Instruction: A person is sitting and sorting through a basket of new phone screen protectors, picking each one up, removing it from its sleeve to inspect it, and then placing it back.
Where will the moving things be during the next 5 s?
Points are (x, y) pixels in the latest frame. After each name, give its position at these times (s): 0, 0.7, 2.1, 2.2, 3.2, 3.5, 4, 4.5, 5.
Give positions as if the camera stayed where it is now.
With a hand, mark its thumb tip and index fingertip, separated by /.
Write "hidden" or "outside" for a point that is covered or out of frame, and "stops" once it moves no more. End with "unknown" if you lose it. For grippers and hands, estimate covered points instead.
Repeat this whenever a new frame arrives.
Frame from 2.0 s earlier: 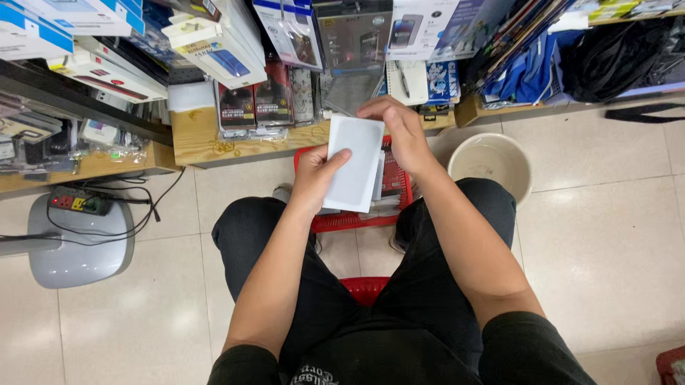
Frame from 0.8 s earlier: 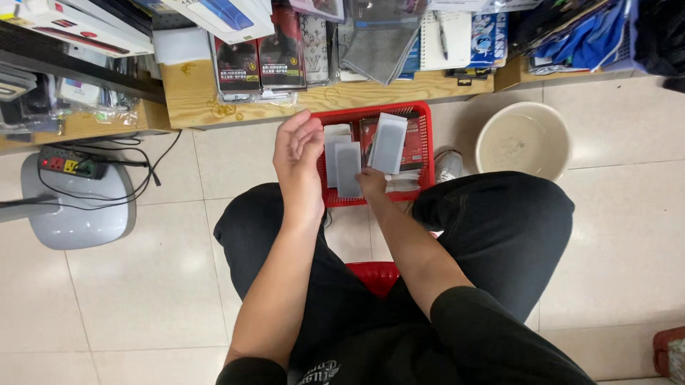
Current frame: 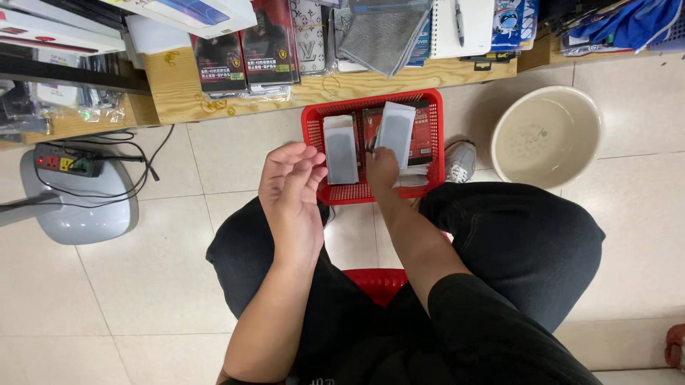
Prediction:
white paper sleeve: (395, 134) (391, 121) (351, 202) (341, 204) (415, 285) (411, 313) (440, 343) (395, 318) (374, 342)
black screen protector with eagle print: hidden hidden (342, 131) (324, 130) (447, 234) (519, 207) (454, 254) (396, 257) (378, 281)
left hand: (308, 163)/(304, 148) (315, 146)/(301, 125) (307, 201)/(393, 185) (293, 196)/(378, 174) (389, 237)/(452, 259) (399, 302)/(437, 286) (421, 261)/(494, 261) (355, 234)/(430, 229) (335, 266)/(413, 259)
right hand: (368, 155)/(376, 152) (388, 131)/(393, 130) (362, 237)/(360, 227) (359, 241)/(357, 233) (508, 253)/(418, 181) (643, 172)/(589, 120) (527, 184)/(459, 156) (468, 146)/(450, 134) (527, 136)/(547, 133)

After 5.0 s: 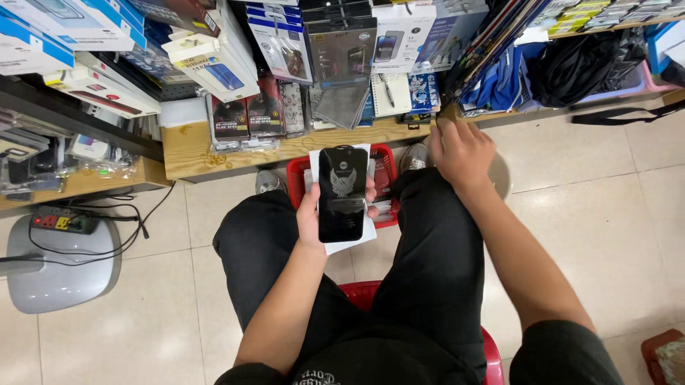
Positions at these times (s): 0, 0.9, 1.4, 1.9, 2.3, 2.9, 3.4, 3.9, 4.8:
white paper sleeve: (344, 242) (321, 220) (322, 256) (297, 254) (324, 271) (294, 268) (315, 275) (299, 269) (316, 268)
black screen protector with eagle print: (342, 195) (343, 220) (351, 266) (327, 256) (353, 278) (328, 274) (347, 290) (332, 273) (352, 292)
left hand: (313, 184)/(363, 175) (320, 207)/(361, 191) (330, 254)/(367, 237) (295, 242)/(340, 226) (329, 268)/(369, 247) (288, 256)/(352, 243) (316, 271)/(364, 251) (294, 250)/(347, 242) (303, 268)/(366, 253)
right hand: (428, 126)/(438, 123) (420, 221)/(423, 212) (368, 296)/(360, 232) (350, 354)/(333, 309) (359, 307)/(352, 246) (341, 376)/(319, 331) (337, 333)/(325, 272) (338, 382)/(316, 335) (352, 370)/(326, 329)

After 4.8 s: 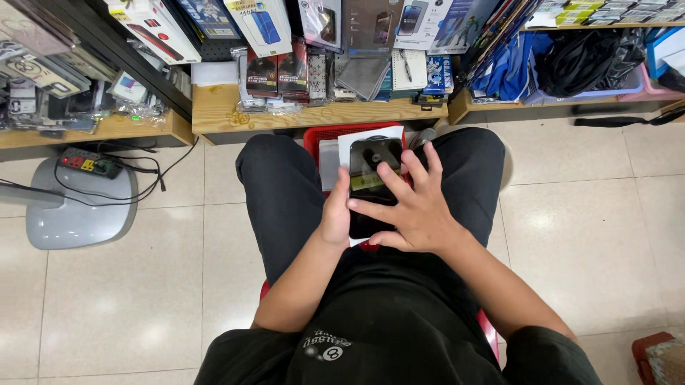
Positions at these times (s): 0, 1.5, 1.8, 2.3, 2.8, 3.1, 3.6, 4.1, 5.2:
white paper sleeve: (345, 160) (340, 159) (344, 174) (325, 172) (330, 178) (330, 181) (330, 188) (336, 187) (350, 185)
black screen protector with eagle print: (374, 185) (366, 180) (365, 177) (342, 159) (351, 167) (354, 173) (337, 162) (342, 159) (353, 160)
left hand: (334, 157)/(388, 154) (345, 149)/(383, 146) (348, 151)/(369, 147) (321, 139)/(352, 128) (324, 144)/(368, 136) (330, 149)/(366, 137) (305, 145)/(339, 131) (308, 142)/(349, 136) (337, 148)/(317, 128)
right hand: (368, 246)/(349, 207) (389, 178)/(390, 123) (382, 189)/(382, 132) (373, 240)/(364, 192) (385, 224)/(373, 177) (389, 211)/(377, 165) (377, 238)/(366, 196) (375, 228)/(369, 186) (376, 244)/(370, 200)

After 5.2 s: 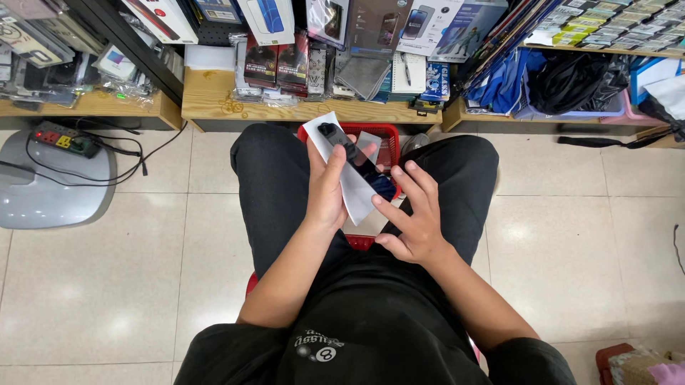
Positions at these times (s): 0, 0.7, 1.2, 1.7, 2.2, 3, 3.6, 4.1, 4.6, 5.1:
white paper sleeve: (350, 184) (344, 183) (349, 186) (355, 185) (379, 178) (359, 165) (370, 165) (363, 165) (394, 225) (384, 144)
black screen protector with eagle print: (355, 158) (355, 160) (356, 161) (367, 165) (401, 178) (450, 165) (471, 164) (473, 145) (461, 170) (444, 167)
left hand: (341, 145)/(320, 123) (333, 143)/(343, 143) (333, 139)/(333, 130) (354, 147)/(342, 124) (404, 209)/(371, 121) (374, 170)/(362, 127) (363, 152)/(372, 164) (365, 153)/(364, 146) (390, 195)/(409, 195) (409, 240)/(376, 152)
right hand: (375, 244)/(371, 199) (389, 228)/(389, 190) (383, 235)/(381, 195) (387, 243)/(373, 200) (426, 222)/(391, 174) (500, 143)/(460, 93) (534, 135)/(495, 91) (539, 122)/(505, 75) (528, 141)/(480, 105) (508, 178)/(497, 121)

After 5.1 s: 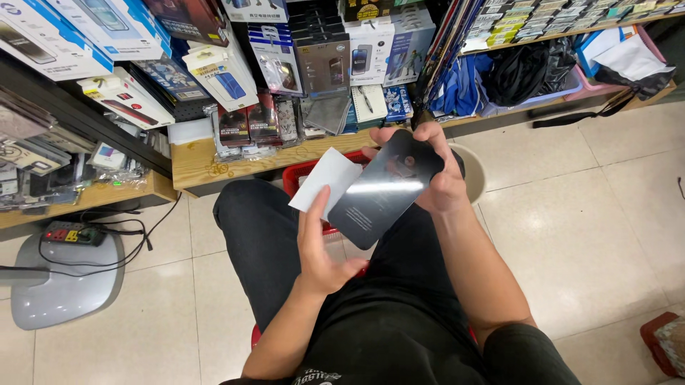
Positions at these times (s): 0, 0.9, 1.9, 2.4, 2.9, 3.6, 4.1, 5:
white paper sleeve: (326, 182) (298, 190) (328, 193) (327, 193) (327, 211) (312, 171) (321, 203) (314, 198)
black screen protector with eagle print: (385, 189) (353, 198) (416, 158) (376, 158) (318, 174) hidden hidden hidden
left hand: (368, 264)/(324, 189) (357, 237)/(311, 204) (326, 197)/(294, 175) (329, 195)/(315, 185) (333, 191)/(322, 186) (289, 156)/(275, 144) (269, 159)/(265, 153) (281, 157)/(283, 154)
right hand: (441, 187)/(421, 138) (406, 197)/(403, 137) (454, 159)/(482, 105) (392, 143)/(422, 104) (326, 176)/(321, 163) (321, 181)/(318, 177) (330, 216)/(329, 212) (345, 194)/(362, 191)

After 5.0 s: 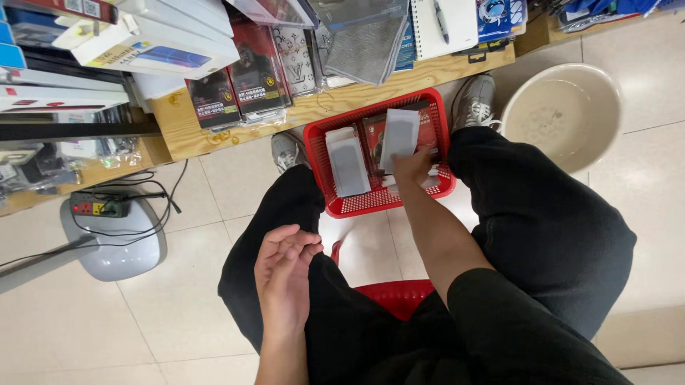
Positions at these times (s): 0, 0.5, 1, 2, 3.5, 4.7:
white paper sleeve: (399, 139) (402, 141) (299, 144) (342, 181) (355, 178) (431, 317)
left hand: (294, 249)/(297, 229) (303, 245)/(304, 222) (293, 211)/(271, 180) (350, 196)/(354, 172) (362, 209)/(356, 191) (363, 236)/(463, 220)
right hand: (392, 154)/(416, 150) (421, 151)/(421, 152) (345, 145)/(340, 121) (358, 173)/(360, 157) (362, 174)/(360, 148) (526, 141)/(427, 100)

